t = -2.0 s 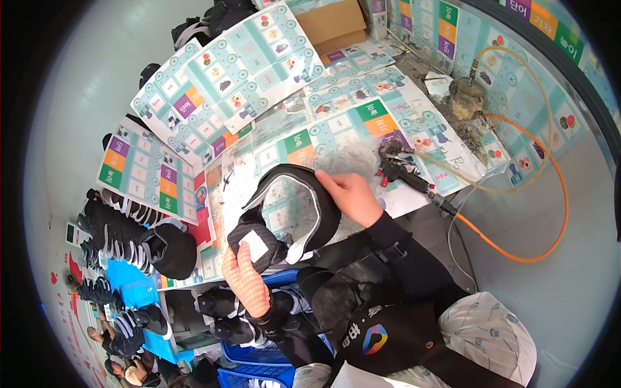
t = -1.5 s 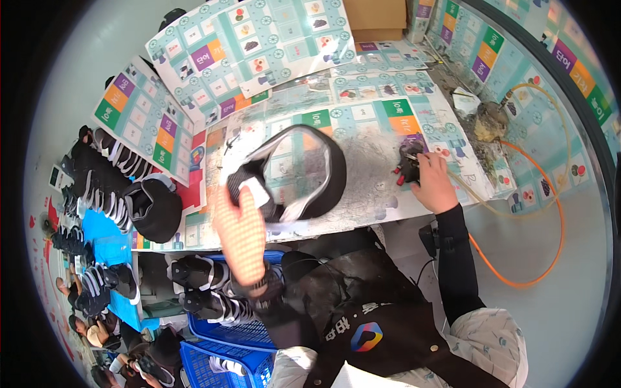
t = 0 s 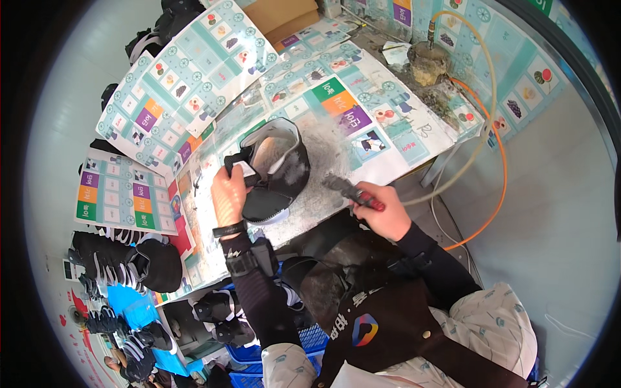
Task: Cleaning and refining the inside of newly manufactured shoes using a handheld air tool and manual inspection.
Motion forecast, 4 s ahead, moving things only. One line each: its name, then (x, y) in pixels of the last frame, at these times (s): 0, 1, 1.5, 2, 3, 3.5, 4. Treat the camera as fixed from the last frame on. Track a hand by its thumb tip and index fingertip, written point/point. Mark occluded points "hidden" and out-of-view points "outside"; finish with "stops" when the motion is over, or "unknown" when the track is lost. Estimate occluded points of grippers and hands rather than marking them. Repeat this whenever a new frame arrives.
black shoe upper: (272, 173) (273, 174) (265, 168) (262, 165) (264, 178) (256, 177) (217, 303)
black and red spray gun: (351, 192) (340, 230) (347, 230) (338, 226) (344, 221) (331, 235) (363, 119)
left hand: (237, 162)/(238, 169) (246, 151)/(237, 153) (241, 148)/(240, 139) (233, 150)/(235, 142) (237, 159)/(243, 151) (225, 161)/(231, 153) (205, 331)/(208, 323)
right hand: (358, 208)/(354, 197) (349, 239)/(346, 227) (357, 243)/(352, 228) (349, 236)/(344, 222) (354, 229)/(351, 219) (345, 242)/(339, 231) (374, 126)/(361, 99)

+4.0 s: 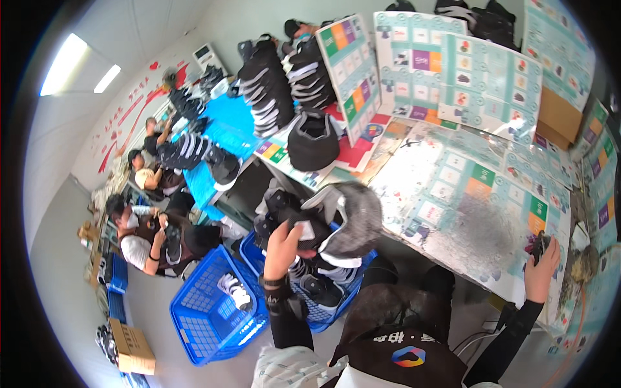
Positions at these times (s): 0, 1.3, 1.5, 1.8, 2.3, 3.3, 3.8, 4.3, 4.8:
left hand: (302, 224)/(308, 222) (264, 199)/(266, 197) (342, 270)/(346, 272) (383, 272)/(387, 269) (416, 289)/(419, 285) (423, 313)/(425, 309) (551, 268)/(548, 269) (560, 299)/(554, 299) (568, 275)/(562, 277)
right hand: (537, 258)/(551, 236) (514, 266)/(518, 253) (508, 271)/(515, 259) (527, 283)/(539, 274) (478, 289)/(481, 292) (454, 348)/(453, 350) outside outside outside

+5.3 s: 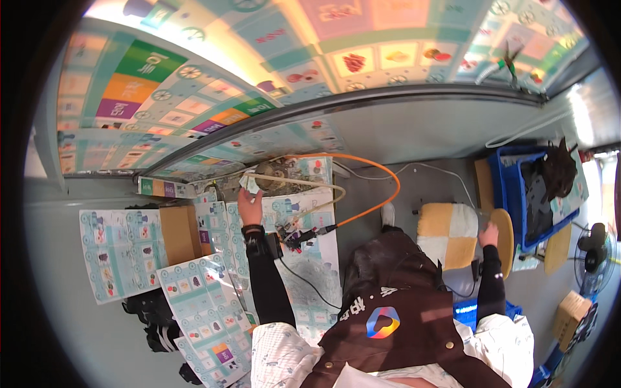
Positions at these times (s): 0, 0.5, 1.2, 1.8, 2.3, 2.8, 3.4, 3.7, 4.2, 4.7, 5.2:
round pot lid with suction tube and hose: (264, 177) (265, 174) (266, 196) (267, 198) (273, 202) (270, 202) (266, 202) (265, 201) (271, 202) (270, 205) (258, 203)
left hand: (260, 189)/(245, 186) (257, 175)/(256, 176) (269, 214)/(264, 203) (269, 208)/(268, 203) (273, 213)/(273, 208) (271, 214)/(271, 209) (267, 213)/(267, 208) (265, 212)/(265, 207) (270, 213)/(271, 209) (269, 216)/(267, 212) (259, 212)/(259, 209)
right hand: (483, 229)/(486, 222) (478, 229)/(479, 230) (480, 232)/(483, 233) (483, 230)/(483, 231) (481, 235)/(480, 238) (478, 238)/(477, 239) (474, 241)/(473, 242) (473, 242)/(472, 243) (471, 242)/(470, 243) (471, 243)/(470, 244) (473, 255)/(472, 256)

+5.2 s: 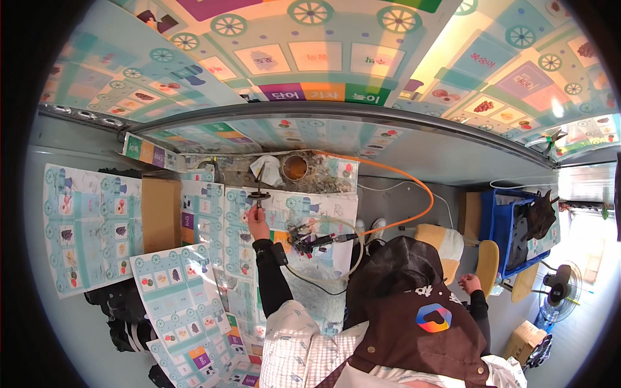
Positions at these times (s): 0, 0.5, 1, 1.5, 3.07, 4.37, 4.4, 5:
large metal can with yellow top: hidden hidden (342, 200) (342, 200) (313, 190) (441, 265) (444, 265) (463, 280)
small white can cap: hidden hidden hidden hidden hidden (427, 240) (431, 240) (458, 254)
left hand: (260, 206)/(258, 202) (260, 206)/(255, 204) (411, 247)/(412, 244) (345, 231)/(341, 233) (310, 190)/(302, 194) (435, 252)/(427, 263) (438, 253)/(430, 263) (462, 269)/(454, 277)
right hand: (462, 277)/(460, 277) (457, 287)/(455, 289) (445, 308)/(443, 309) (429, 349)/(427, 351) (422, 344)/(421, 344) (441, 329)/(439, 328) (441, 329)/(439, 329) (435, 336)/(432, 336)

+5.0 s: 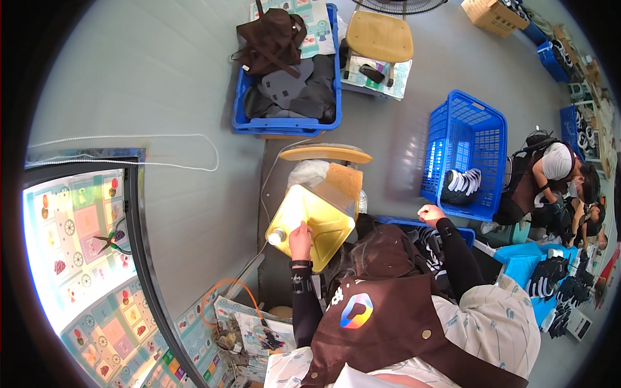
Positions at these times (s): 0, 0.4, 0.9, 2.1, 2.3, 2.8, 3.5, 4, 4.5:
large metal can with yellow top: (310, 226) (323, 211) (326, 213) (326, 213) (326, 213) (326, 213) (326, 208) (290, 259) (221, 327)
small white can cap: (276, 238) (290, 224) (292, 221) (333, 347) (335, 344) hidden hidden hidden hidden
left hand: (301, 218)/(311, 229) (321, 205)/(328, 214) (295, 226)/(287, 217) (327, 344)/(333, 347) (329, 344)/(336, 345) (308, 339)/(307, 341) (331, 206)/(332, 213) (262, 301)/(276, 301) (208, 365)/(209, 361)
right hand: (420, 211)/(419, 212) (423, 212)/(423, 213) (415, 210)/(414, 212) (397, 176)/(397, 178) (393, 167)/(391, 170) (392, 177)/(391, 179) (389, 188)/(387, 190) (340, 193)/(338, 199) (259, 249)/(269, 249)

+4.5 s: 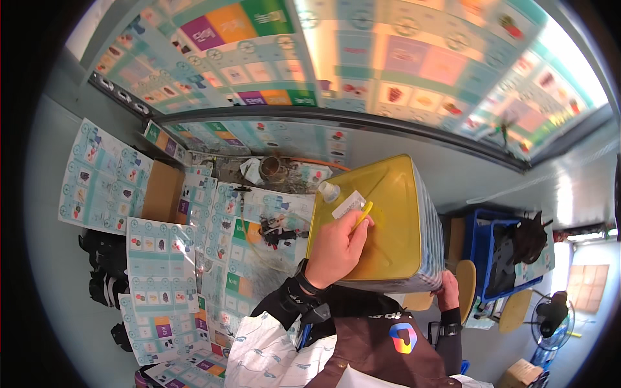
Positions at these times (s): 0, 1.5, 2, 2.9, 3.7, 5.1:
large metal can with yellow top: (378, 225) (310, 181) (307, 180) stops
left hand: (365, 221)/(367, 221) (268, 179)/(267, 180) stops
right hand: (445, 270)/(440, 275) (389, 235)/(393, 241) (381, 232)/(390, 240) (379, 228)/(388, 237) stops

